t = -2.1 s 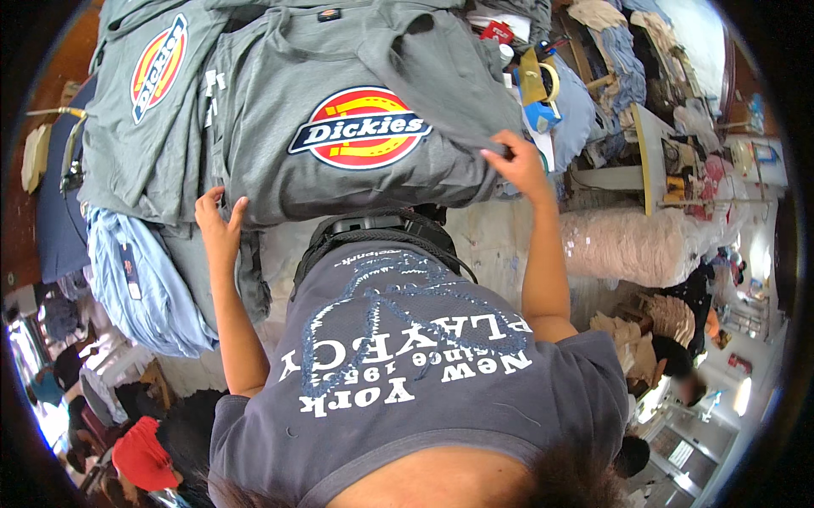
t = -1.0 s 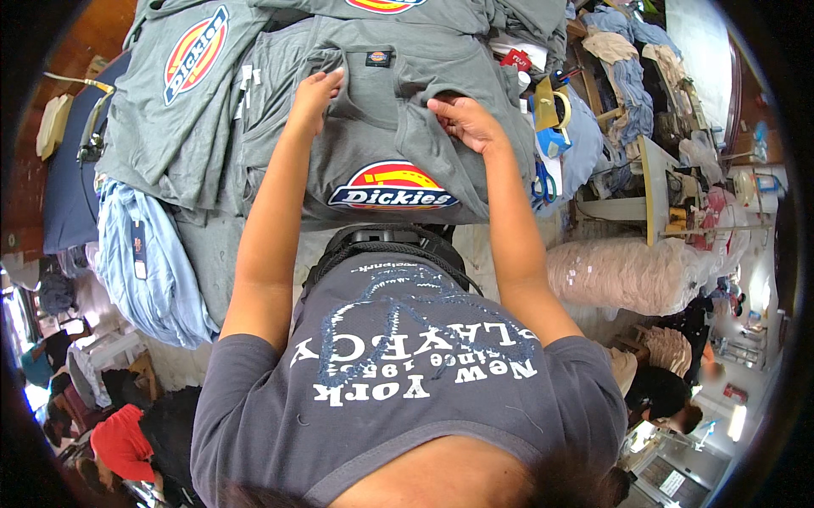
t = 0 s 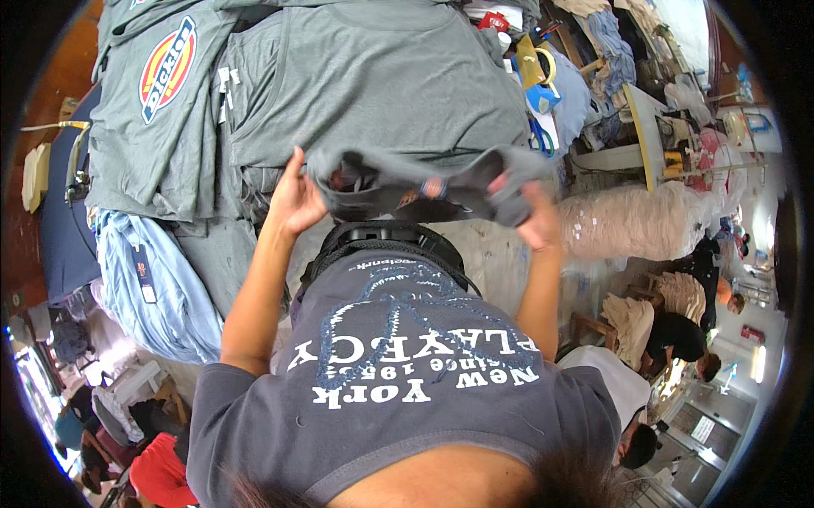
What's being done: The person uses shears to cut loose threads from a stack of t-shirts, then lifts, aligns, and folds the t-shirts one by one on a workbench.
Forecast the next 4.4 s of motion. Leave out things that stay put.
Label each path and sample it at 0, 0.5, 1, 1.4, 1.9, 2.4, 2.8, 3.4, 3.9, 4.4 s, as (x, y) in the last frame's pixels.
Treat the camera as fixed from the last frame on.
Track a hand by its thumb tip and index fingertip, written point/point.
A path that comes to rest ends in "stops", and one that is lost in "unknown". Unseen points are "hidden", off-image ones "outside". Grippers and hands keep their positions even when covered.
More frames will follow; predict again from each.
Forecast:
gray Dickies t-shirt: (420, 188) (412, 183) (404, 170) (409, 166) (415, 168) (412, 173) (400, 192) (372, 128) stops
left hand: (300, 147)/(331, 152) (286, 174)/(312, 167) (296, 163)/(306, 155) (308, 159)/(311, 149) (279, 168)/(301, 164) (308, 187)/(318, 188) (236, 225)/(246, 202) (235, 63)/(242, 67) (238, 58)/(249, 66) (273, 50)/(255, 49)
right hand: (540, 189)/(526, 172) (581, 171)/(553, 152) (556, 148)/(531, 136) (554, 138)/(530, 128) (559, 137)/(534, 128) (565, 135)/(538, 125) (592, 152)/(545, 138) (480, 13)/(445, 26) (480, 19)/(454, 37) (436, 32)/(443, 25)

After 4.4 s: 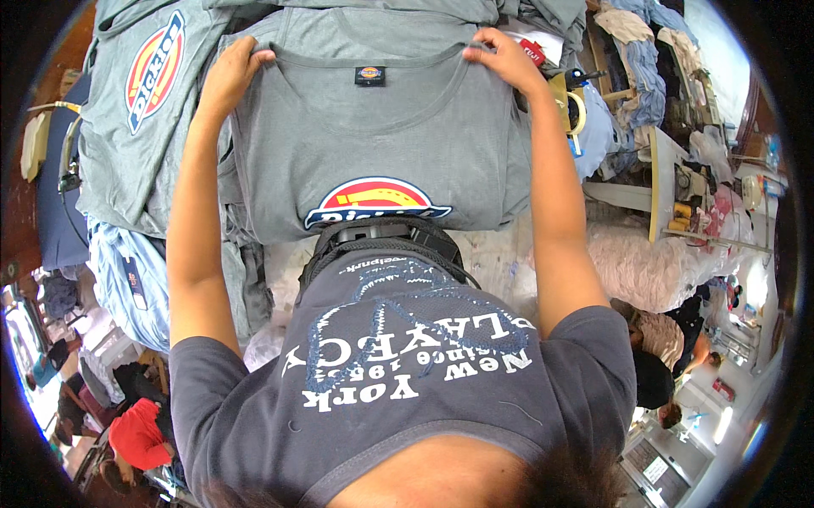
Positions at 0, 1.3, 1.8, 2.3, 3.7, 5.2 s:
gray Dickies t-shirt: (375, 152) (381, 153) (375, 156) (364, 161) (376, 175) (388, 158)
left hand: (273, 54)/(254, 49) (270, 229)/(260, 231) (259, 226)/(251, 221) (246, 220)/(241, 215) (238, 251)/(226, 241) (252, 45)/(264, 47)
right hand: (465, 54)/(475, 45) (491, 216)/(502, 208) (494, 206)/(506, 203) (473, 245)/(480, 228) (511, 231)/(519, 231) (541, 50)/(526, 44)

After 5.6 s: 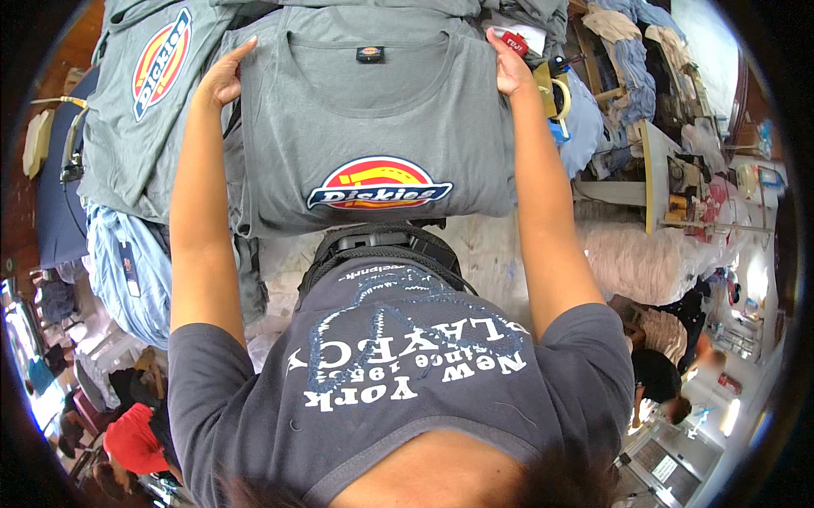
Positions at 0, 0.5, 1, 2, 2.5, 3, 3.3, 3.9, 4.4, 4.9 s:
gray Dickies t-shirt: (378, 137) (376, 139) (375, 138) (368, 138) (371, 132) (374, 123) (381, 122) (405, 132) stops
left hand: (253, 38)/(266, 47) (290, 39)/(267, 41) (299, 31)/(300, 15) (476, 181)/(484, 129) (283, 35)/(266, 29) (275, 29)/(258, 32) (282, 23)/(275, 16) (465, 30)/(452, 20) (442, 16)/(442, 11) (423, 4)/(417, 0)
right hand: (494, 31)/(470, 39) (446, 39)/(454, 33) (441, 33)/(449, 31) (434, 19)/(441, 20) (441, 21)/(446, 23) (440, 10)/(448, 13) (461, 23)/(472, 20) (499, 207)/(508, 194) (491, 217)/(501, 208) (499, 217)/(506, 220)

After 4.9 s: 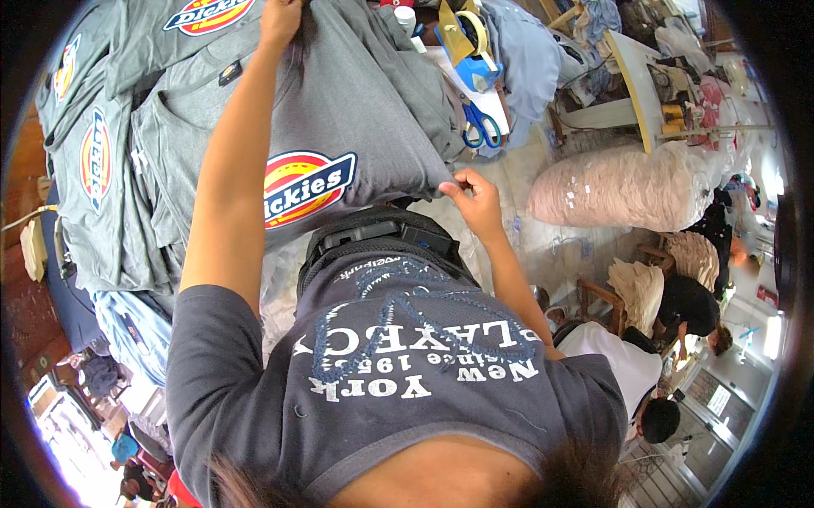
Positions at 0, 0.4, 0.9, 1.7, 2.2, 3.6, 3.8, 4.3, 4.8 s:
gray Dickies t-shirt: (315, 127) (308, 136) (300, 135) (290, 140) (264, 143) (254, 161) (235, 167) (285, 136) (290, 128)
left hand: outside (227, 79)/(231, 67) (240, 79)/(226, 66) (317, 18)/outside (205, 236)/(195, 234) (251, 266)/(246, 258) (201, 268)/(194, 271) (166, 107)/(152, 102) (178, 82)/(166, 89)
right hand: (442, 186)/(455, 187) (430, 185)/(442, 177) (432, 192)/(439, 180) (454, 163)/(463, 147) (252, 132)/(243, 123) (233, 65)/(219, 63) (186, 82)/(175, 68) (326, 11)/outside (319, 1)/outside

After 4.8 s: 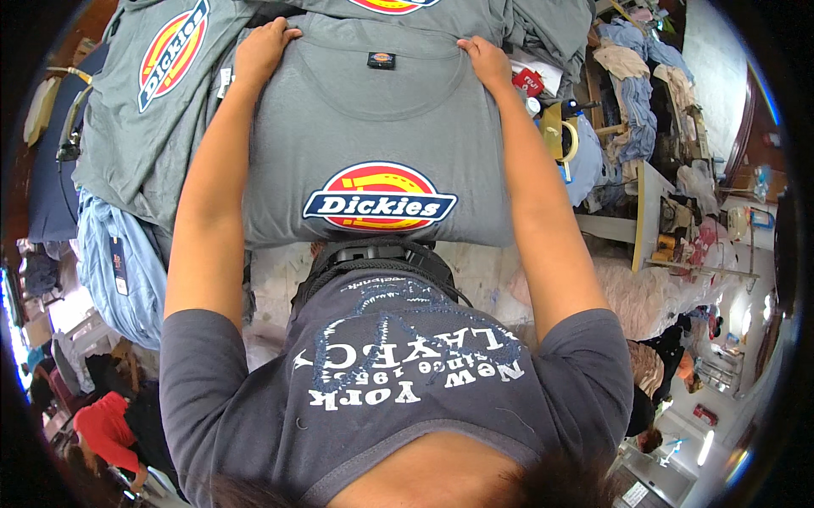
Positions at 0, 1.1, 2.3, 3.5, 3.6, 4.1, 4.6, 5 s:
gray Dickies t-shirt: (379, 140) (382, 179) stops
blue-handled scissors: (536, 212) (536, 212) (536, 199) (419, 169) (420, 169) (415, 163) (403, 163) (404, 157)
left hand: (300, 33)/(281, 31) (277, 177)/(289, 159) (374, 135)/(370, 131) (374, 135)/(369, 131) (374, 135)/(369, 131) (374, 137)/(368, 132) (362, 127)/(359, 125) (363, 128)/(359, 124)
right hand: (460, 43)/(471, 50) (493, 166)/(488, 158) (535, 213)/(545, 200) (450, 202)/(445, 177) (446, 201)/(443, 176) (437, 194)/(434, 170) (428, 193)/(425, 169) (432, 184)/(429, 161)

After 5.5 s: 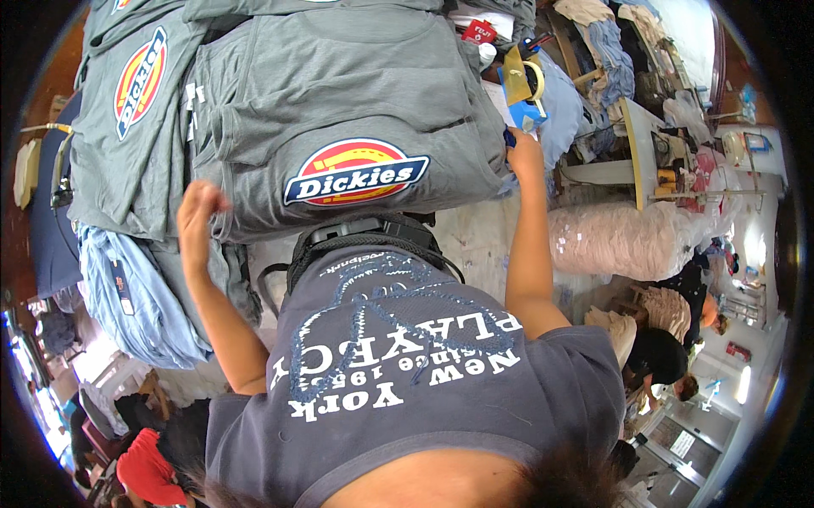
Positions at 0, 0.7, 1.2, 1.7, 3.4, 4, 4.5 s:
gray Dickies t-shirt: (354, 159) (344, 162) (292, 137) outside (291, 187) (318, 108) (323, 128)
left hand: (205, 190)/(218, 201) (210, 243)/(200, 240) (92, 237)/(51, 187) unknown
right hand: (513, 144)/(514, 130) (513, 173)/(509, 164) (571, 114)/(572, 45) unknown

